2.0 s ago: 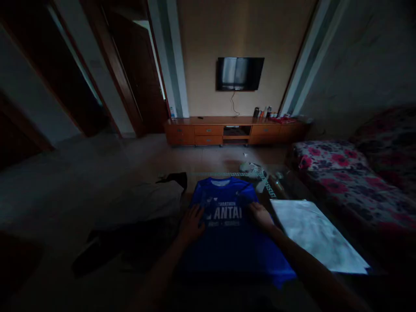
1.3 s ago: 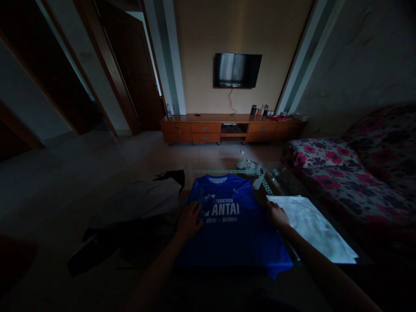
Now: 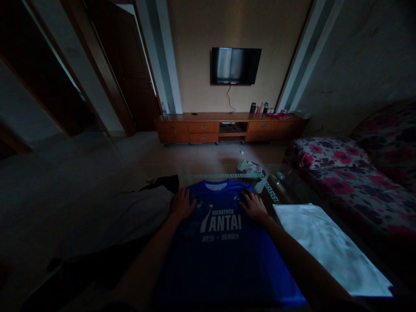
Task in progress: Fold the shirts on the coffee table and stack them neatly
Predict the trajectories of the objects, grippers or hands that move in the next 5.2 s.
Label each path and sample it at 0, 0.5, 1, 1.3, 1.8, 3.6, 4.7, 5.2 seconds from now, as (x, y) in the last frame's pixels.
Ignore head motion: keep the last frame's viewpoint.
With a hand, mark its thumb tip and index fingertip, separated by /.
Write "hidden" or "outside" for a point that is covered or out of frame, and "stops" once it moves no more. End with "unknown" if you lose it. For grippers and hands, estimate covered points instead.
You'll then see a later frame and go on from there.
blue marathon T-shirt: (224, 243) (224, 243) (224, 242) (223, 242) (227, 247) (235, 281) (239, 300) (237, 287)
left hand: (195, 200)/(189, 190) (194, 198)/(192, 188) (196, 226)/(194, 209) (195, 223)/(194, 209) (160, 294)/(158, 303) unknown
right hand: (241, 202)/(243, 192) (243, 198)/(247, 188) (241, 216)/(241, 202) (243, 214)/(244, 202) (297, 256)/(294, 265) outside outside outside

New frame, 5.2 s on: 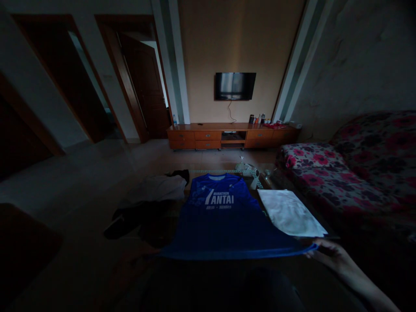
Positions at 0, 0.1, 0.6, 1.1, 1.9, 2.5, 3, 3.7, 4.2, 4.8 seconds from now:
blue marathon T-shirt: (225, 220) (226, 222) (224, 214) (222, 212) stops
right hand: (309, 253)/(307, 254) (313, 260)/(311, 260) (286, 220)/(288, 226) (262, 196)/(262, 197) (254, 198)/(256, 196) (245, 212)/(248, 202) (220, 217)/(223, 205) (241, 219)/(243, 207) (250, 219)/(252, 208) (247, 210)/(252, 201)

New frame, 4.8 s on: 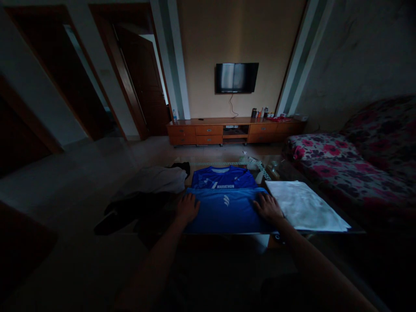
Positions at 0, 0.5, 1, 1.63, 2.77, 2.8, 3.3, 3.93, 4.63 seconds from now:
left hand: (199, 201)/(196, 195) (198, 198)/(193, 190) (206, 197)/(204, 188) (219, 205)/(217, 194) (197, 200)/(191, 192) (196, 200)/(191, 191) (193, 202)/(188, 193) (191, 207)/(186, 196) (195, 178)/(195, 175)
right hand: (254, 202)/(260, 193) (249, 198)/(257, 189) (241, 197)/(247, 187) (227, 207)/(232, 194) (257, 201)/(265, 193) (257, 201)/(264, 192) (255, 203)/(262, 194) (256, 208)/(263, 198) (250, 176)/(250, 174)

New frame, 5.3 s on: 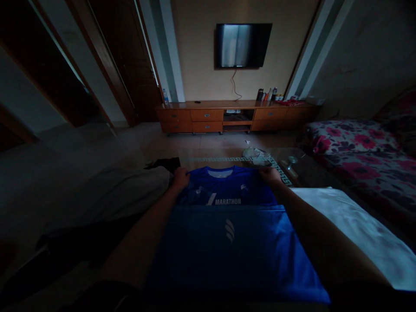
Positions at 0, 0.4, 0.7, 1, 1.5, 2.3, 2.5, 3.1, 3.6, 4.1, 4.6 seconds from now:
blue marathon T-shirt: (231, 232) (231, 231) (236, 246) (239, 258) (234, 254) (235, 263) (233, 254) (234, 249) (234, 249) (233, 238) (233, 237)
left hand: (189, 174)/(189, 173) (188, 173)/(190, 171) (174, 190)/(178, 187) (169, 263)/(175, 250) (193, 285)/(207, 265) (182, 299)/(188, 299) (171, 246)/(172, 242) (166, 242)/(165, 246) (168, 243)/(164, 237) (191, 237)/(189, 217) (217, 256)/(210, 223)
right hand: (261, 173)/(259, 172) (270, 169)/(267, 168) (298, 187)/(290, 184) (305, 254)/(297, 240) (270, 262)/(260, 244) (287, 289)/(275, 287) (291, 244)/(289, 235) (300, 238)/(301, 241) (298, 242)/(301, 235) (266, 233)/(268, 214) (248, 246)/(254, 218)

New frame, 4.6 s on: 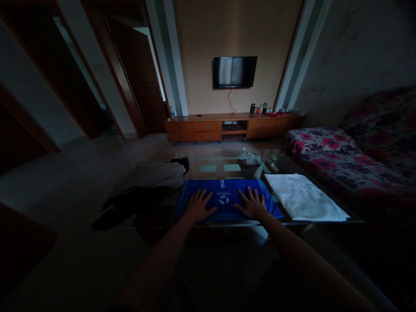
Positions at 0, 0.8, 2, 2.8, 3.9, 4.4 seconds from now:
left hand: (216, 208)/(212, 193) (220, 190)/(217, 180) (198, 186)/(193, 178) (211, 204)/(208, 186) (192, 199)/(187, 193) unknown
right hand: (235, 204)/(240, 190) (221, 189)/(225, 179) (248, 184)/(255, 177) (239, 194)/(243, 183) (256, 201)/(266, 193) (245, 191)/(250, 183)

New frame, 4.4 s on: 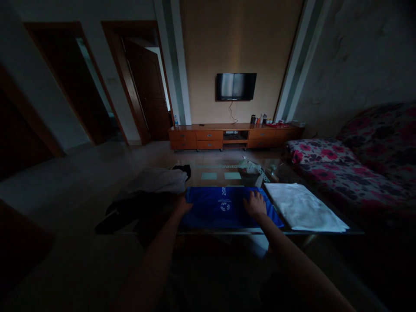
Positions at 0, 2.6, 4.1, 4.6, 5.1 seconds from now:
blue marathon T-shirt: (228, 207) (234, 208) (253, 207) (249, 208) hidden

